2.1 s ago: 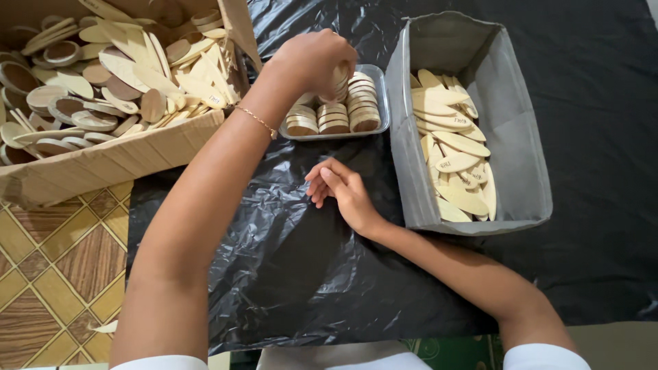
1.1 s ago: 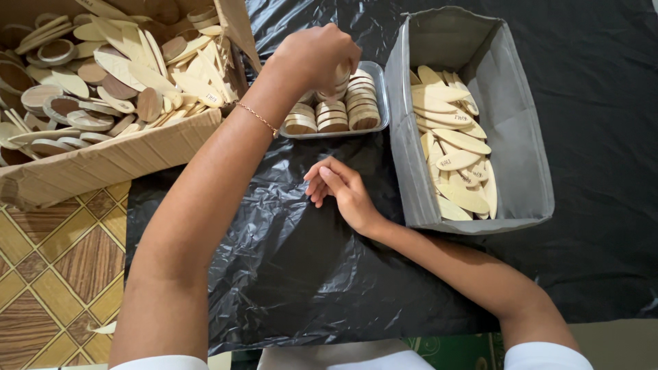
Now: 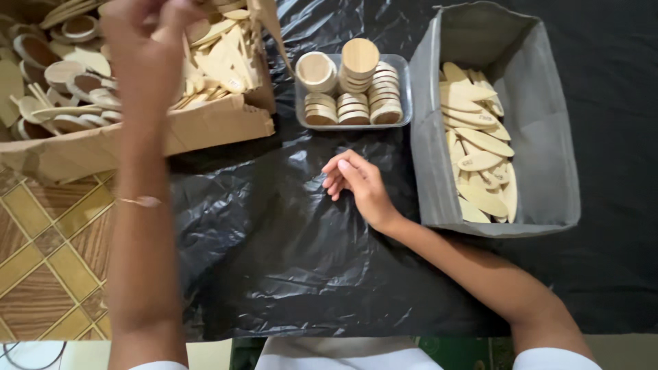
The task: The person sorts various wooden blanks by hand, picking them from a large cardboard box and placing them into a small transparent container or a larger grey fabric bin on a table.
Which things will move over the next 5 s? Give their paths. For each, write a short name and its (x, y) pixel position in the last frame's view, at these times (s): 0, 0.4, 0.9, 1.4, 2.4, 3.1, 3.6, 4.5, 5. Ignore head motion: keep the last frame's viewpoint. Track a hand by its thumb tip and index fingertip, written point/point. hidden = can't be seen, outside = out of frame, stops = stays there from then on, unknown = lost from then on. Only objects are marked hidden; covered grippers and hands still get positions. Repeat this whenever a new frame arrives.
pale surfboard-shaped wooden blank: hidden hidden (198, 53) (333, 172) (339, 162) (335, 160) (331, 159) (315, 161) (321, 157)
left hand: (193, 11)/(197, 22) (143, 86)/(182, 50) (197, 82)/(193, 73) (323, 182)/(329, 165) (319, 174)/(331, 170) (311, 158)/(312, 189) (306, 155)/(305, 190) (288, 140)/(313, 190) (285, 134)/(303, 171)
right hand: (341, 163)/(327, 173) (337, 163)/(324, 173) (337, 164)/(324, 173) (332, 171)/(326, 158) (334, 165)/(331, 153) (343, 158)/(339, 141) (367, 148)/(338, 141) (328, 170)/(324, 181) (340, 178)/(338, 206)

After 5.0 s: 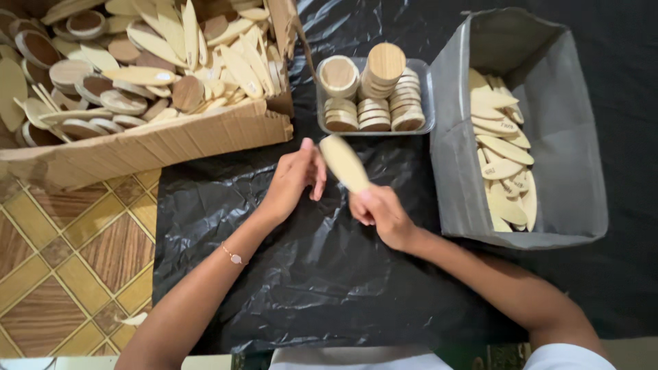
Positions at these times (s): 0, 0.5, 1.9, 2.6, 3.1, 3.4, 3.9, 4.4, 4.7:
pale surfboard-shaped wooden blank: (345, 164) (492, 195) stops
brown wooden disc with pale rim: (187, 92) (187, 92) (192, 87) (347, 174) (357, 171) (358, 167) (351, 163) stops
left hand: (310, 140)/(327, 178) (321, 148)/(334, 178) (205, 105)/(182, 82) (346, 200)/(349, 164) (349, 173)/(356, 159) (347, 180)/(355, 155) (340, 182)/(357, 139) (338, 178)/(353, 141) (335, 179)/(353, 142)
right hand: (367, 187)/(364, 214) (430, 152)/(417, 158) (346, 191)/(336, 211) (355, 186)/(347, 187) (377, 165)/(357, 174) (367, 170)/(361, 154) (350, 182)/(362, 139) stops

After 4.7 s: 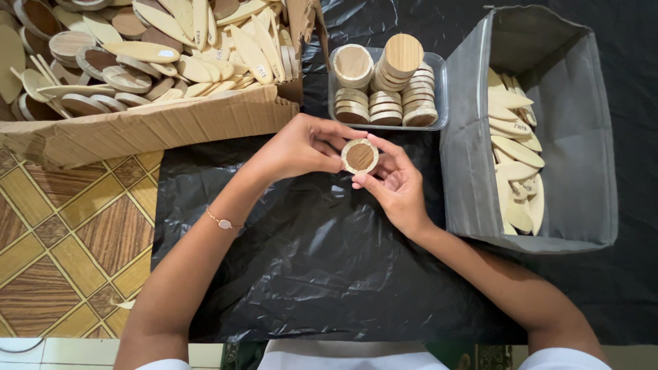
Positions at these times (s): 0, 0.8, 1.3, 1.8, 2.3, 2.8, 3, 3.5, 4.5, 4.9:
brown wooden disc with pale rim: (360, 156) (362, 154) (361, 154) (361, 155) (358, 159) (360, 109) (366, 54) (364, 59) (373, 60) hidden
left hand: (343, 171)/(364, 133) (349, 167)/(365, 128) (348, 160)/(364, 129) (347, 161)/(361, 130) (354, 157)/(361, 133) (365, 110)/(369, 99) (362, 69)/(369, 64) (360, 83)/(360, 72) (359, 79)/(375, 33) (367, 62)/(367, 55)
right hand: (356, 176)/(371, 134) (359, 173)/(374, 130) (358, 174)/(372, 131) (357, 175)/(372, 131) (356, 180)/(371, 136) (368, 167)/(375, 137) (371, 165)/(374, 140) (372, 165)/(371, 143) (372, 167)/(368, 148) (373, 168)/(368, 150)

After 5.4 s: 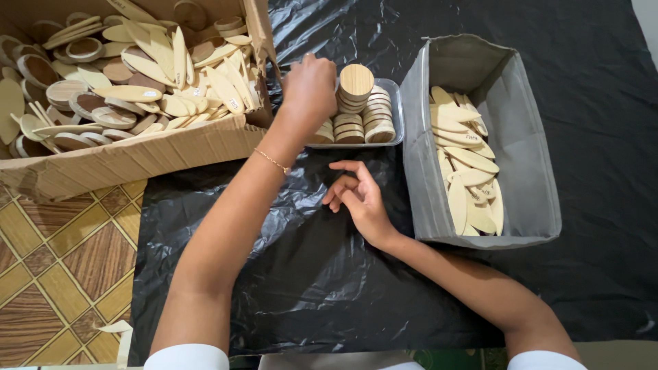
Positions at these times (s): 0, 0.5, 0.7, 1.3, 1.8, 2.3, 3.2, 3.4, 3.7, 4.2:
pale patterned wooden disc: (113, 117) (113, 117) (113, 117) (113, 117) (113, 117) (113, 117) (138, 112) (143, 111) (151, 109) (212, 100)
left hand: (319, 88)/(325, 91) (314, 91)/(322, 85) (330, 109)/(336, 59) (354, 113)/(365, 85) (362, 115)/(364, 75) (317, 103)/(326, 68) (111, 103)/(126, 69) (105, 132)/(130, 100) (149, 118)/(147, 111) (212, 105)/(204, 77)

